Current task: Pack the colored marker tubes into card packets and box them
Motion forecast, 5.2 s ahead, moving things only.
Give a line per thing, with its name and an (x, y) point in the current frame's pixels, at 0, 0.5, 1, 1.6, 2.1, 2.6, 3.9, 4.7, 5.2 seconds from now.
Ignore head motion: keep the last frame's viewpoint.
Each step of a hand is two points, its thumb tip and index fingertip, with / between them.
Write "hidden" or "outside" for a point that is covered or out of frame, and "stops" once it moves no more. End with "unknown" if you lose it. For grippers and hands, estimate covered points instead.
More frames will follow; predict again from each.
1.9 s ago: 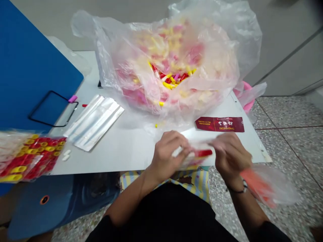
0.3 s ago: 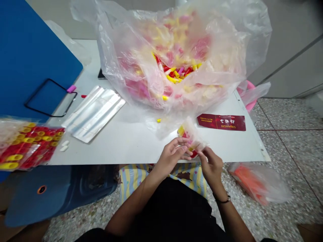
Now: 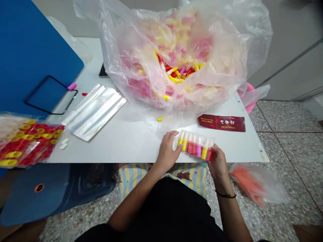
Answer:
clear packet of colored tubes: (195, 146) (190, 160) (167, 161) (168, 159) (168, 157) (159, 173) outside outside outside
left hand: (181, 146)/(182, 134) (187, 156)/(185, 146) (164, 152)/(159, 158) (166, 152)/(159, 157) (164, 150)/(160, 156) (164, 160)/(160, 159) outside (2, 128)/outside unknown
right hand: (210, 146)/(205, 144) (197, 153)/(195, 148) (171, 149)/(172, 149) (175, 145)/(174, 145) (174, 146)/(173, 147) (159, 155)/(164, 159) unknown

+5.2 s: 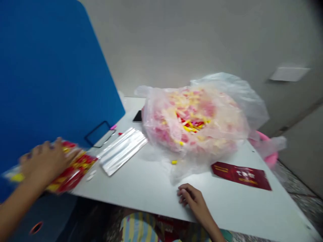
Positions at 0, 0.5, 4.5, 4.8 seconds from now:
stack of filled tube packets: (66, 171) (66, 171) (66, 171) (54, 177)
right hand: (182, 188)/(179, 190) (183, 188)/(179, 190) (103, 160)/(102, 155) (66, 141)/(80, 143)

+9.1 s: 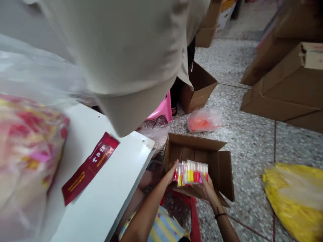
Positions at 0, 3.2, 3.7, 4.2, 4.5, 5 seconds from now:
stack of filled tube packets: (191, 173) hidden outside (210, 198) (200, 200) (197, 227)

